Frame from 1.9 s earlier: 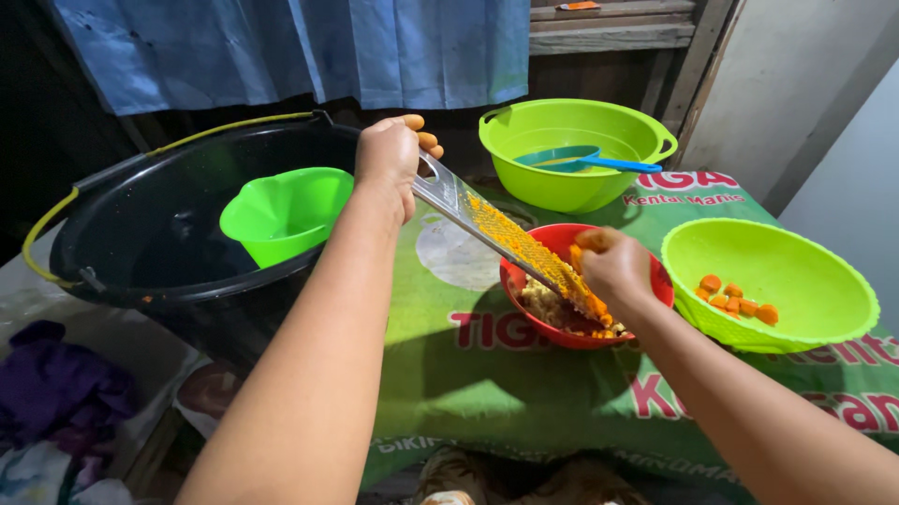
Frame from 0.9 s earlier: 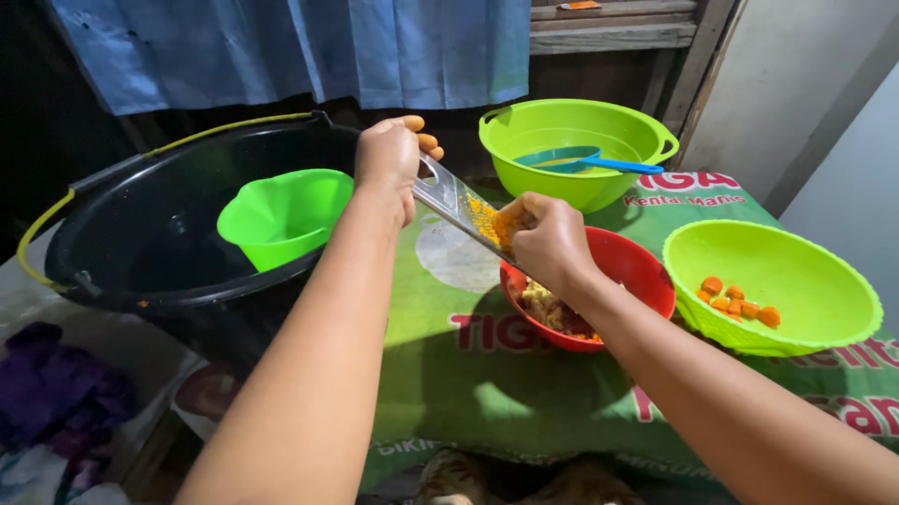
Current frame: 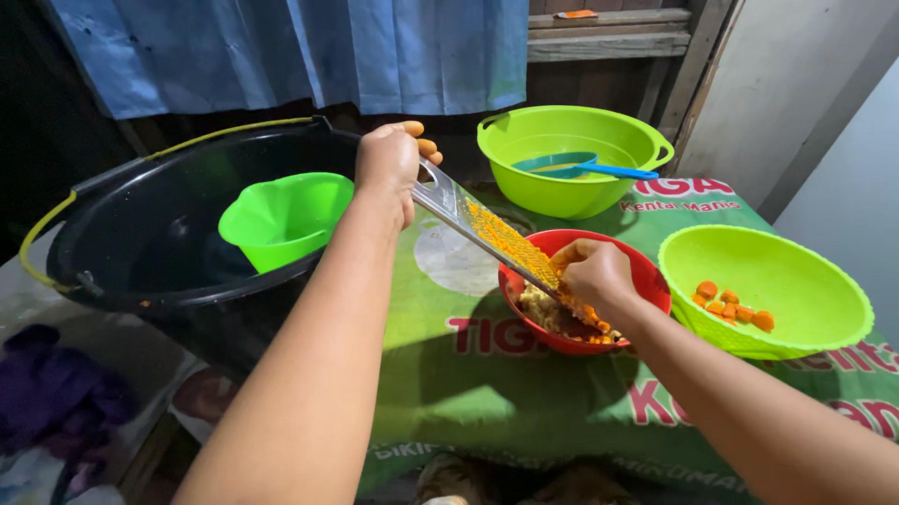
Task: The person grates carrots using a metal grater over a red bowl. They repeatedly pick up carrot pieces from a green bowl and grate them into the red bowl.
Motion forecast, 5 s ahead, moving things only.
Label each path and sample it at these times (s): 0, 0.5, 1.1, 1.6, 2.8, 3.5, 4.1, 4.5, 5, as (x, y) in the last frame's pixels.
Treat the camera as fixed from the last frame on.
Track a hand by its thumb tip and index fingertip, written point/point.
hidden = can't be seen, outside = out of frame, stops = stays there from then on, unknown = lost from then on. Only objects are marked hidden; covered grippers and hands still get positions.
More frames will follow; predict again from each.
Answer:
flat metal grater: (501, 243) (489, 232) (495, 235) (495, 237) (487, 231) (501, 240) stops
small orange carrot piece: (559, 272) (499, 226) (529, 238) (526, 238) (502, 231) (549, 266) (563, 276) (547, 257) (553, 262)
right hand: (572, 272)/(558, 262) (525, 237)/(506, 220) (540, 243)/(522, 233) (539, 245)/(521, 235) (535, 244)/(510, 227) (560, 270)/(546, 257) (572, 282)/(562, 275) (559, 266)/(546, 255) (563, 269)/(549, 255)

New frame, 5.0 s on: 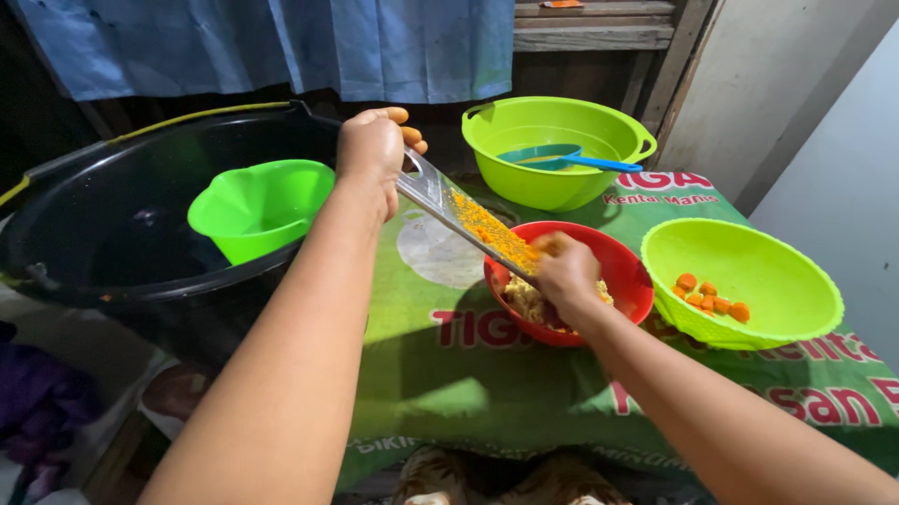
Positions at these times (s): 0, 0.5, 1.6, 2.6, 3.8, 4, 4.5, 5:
small orange carrot piece: (537, 252) (541, 259) (514, 234) (535, 247) (525, 236) (531, 247) (483, 212) (547, 259)
right hand: (547, 259)/(533, 245) (549, 259)/(538, 252) (522, 235)/(514, 230) (538, 255)/(532, 242) (529, 249)/(520, 243) (534, 257)/(528, 246) (502, 220)/(485, 201) (553, 261)/(540, 248)

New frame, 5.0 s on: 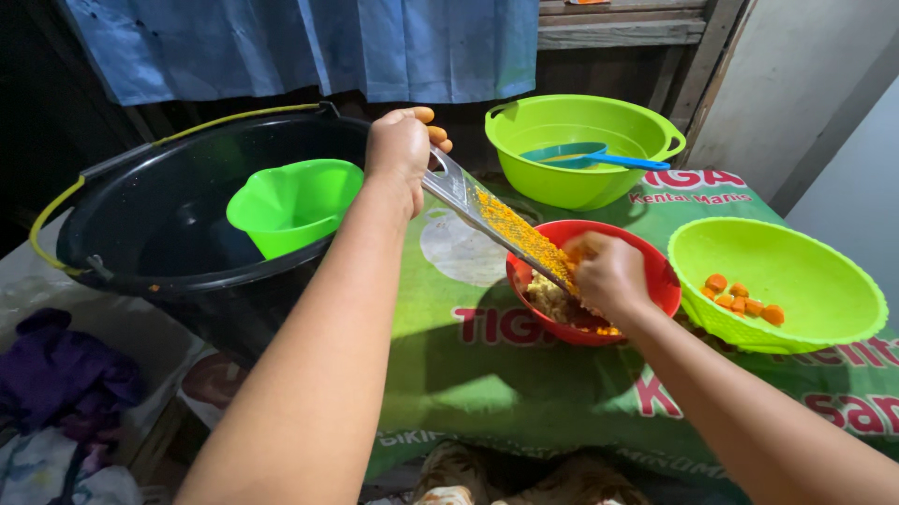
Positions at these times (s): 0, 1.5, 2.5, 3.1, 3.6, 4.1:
small orange carrot piece: (572, 257) hidden (547, 236) (563, 251) stops
right hand: (578, 259)/(565, 246) (685, 249)/(692, 235) (553, 235)/(547, 234) (568, 239)/(557, 238) (568, 244)/(556, 244) (567, 254)/(561, 248)

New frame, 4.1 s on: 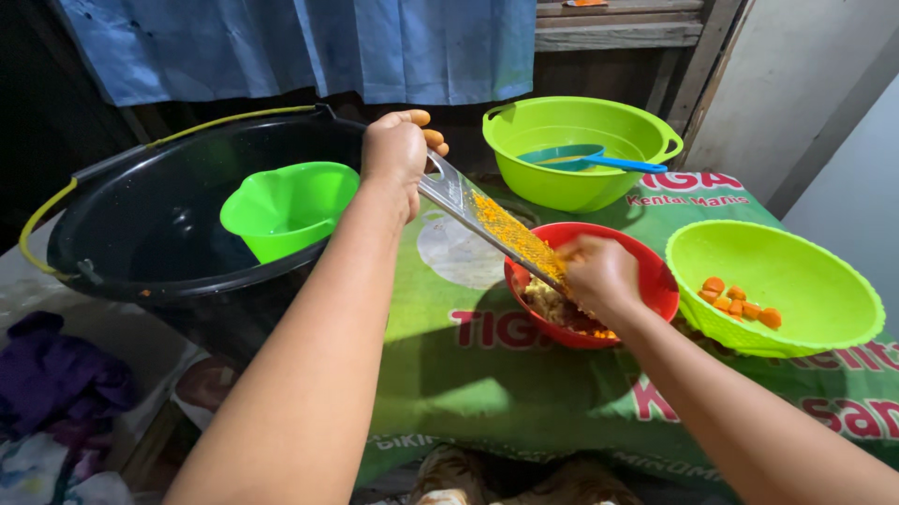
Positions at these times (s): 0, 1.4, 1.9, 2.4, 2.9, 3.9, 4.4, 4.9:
small orange carrot piece: (560, 262) (507, 217) (510, 224) (515, 233) (525, 235) (591, 275) (544, 244) (572, 261)
right hand: (565, 259)/(558, 253) (516, 220)/(513, 214) (524, 228)/(517, 216) (528, 243)/(522, 231) (535, 244)/(528, 233) (592, 268)/(591, 264) (551, 253)/(546, 236) (564, 253)/(565, 252)

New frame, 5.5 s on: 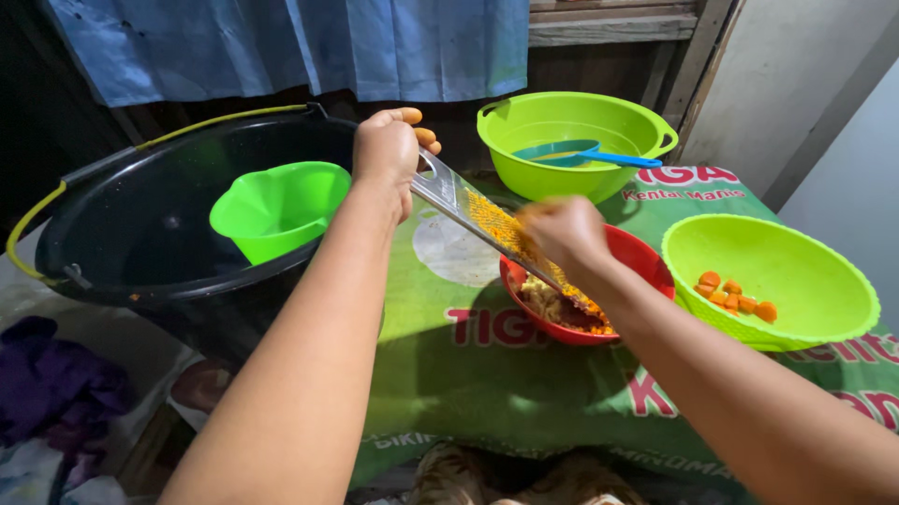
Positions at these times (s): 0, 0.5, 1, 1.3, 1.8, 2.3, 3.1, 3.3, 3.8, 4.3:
small orange carrot piece: (523, 226) (519, 223) (517, 223) (564, 259) (573, 262) (571, 271) (513, 224) (553, 247) (516, 226) (514, 223)
left hand: (407, 134)/(420, 113) (404, 132)/(416, 113) (406, 133)/(418, 109) (403, 132)/(416, 108) (405, 137)/(416, 112) (403, 88)/(415, 88) (391, 97)/(419, 122) (390, 101)/(416, 122) (397, 104)/(420, 123) (397, 104)/(418, 122)
right hand: (529, 222)/(522, 218) (524, 229)/(523, 229) (526, 229)/(522, 227) (559, 249)/(556, 253) (570, 256)/(569, 259) (572, 270)/(567, 268) (527, 229)/(522, 227) (553, 248)/(552, 245) (530, 228)/(524, 217) (517, 223)/(513, 218)

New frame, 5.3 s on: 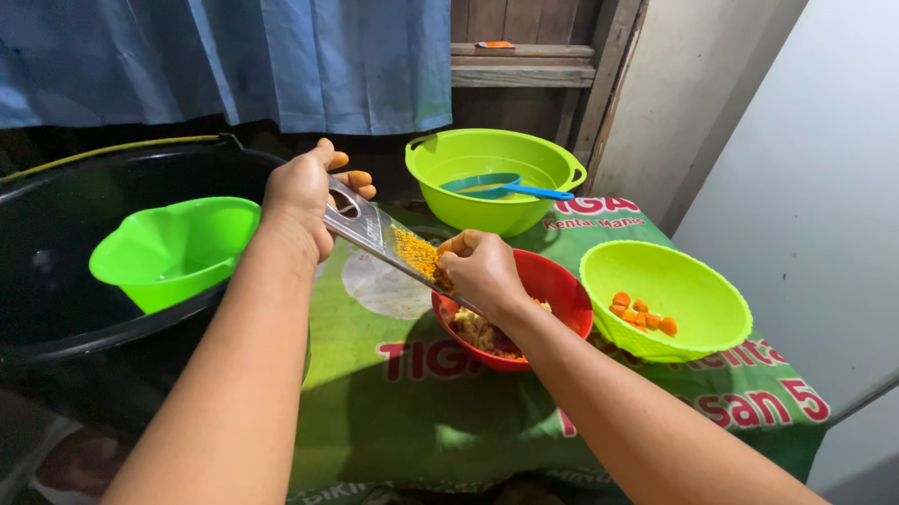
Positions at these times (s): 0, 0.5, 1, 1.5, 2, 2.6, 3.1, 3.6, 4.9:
small orange carrot piece: (441, 257) (442, 257) (441, 257) (441, 257) (440, 259) (464, 274) (488, 282) stops
right hand: (441, 258)/(441, 255) (443, 258)/(443, 255) (443, 258)/(443, 255) (444, 256)/(443, 253) (447, 261)/(440, 252) (475, 280)/(468, 274) (487, 285)/(484, 284) stops

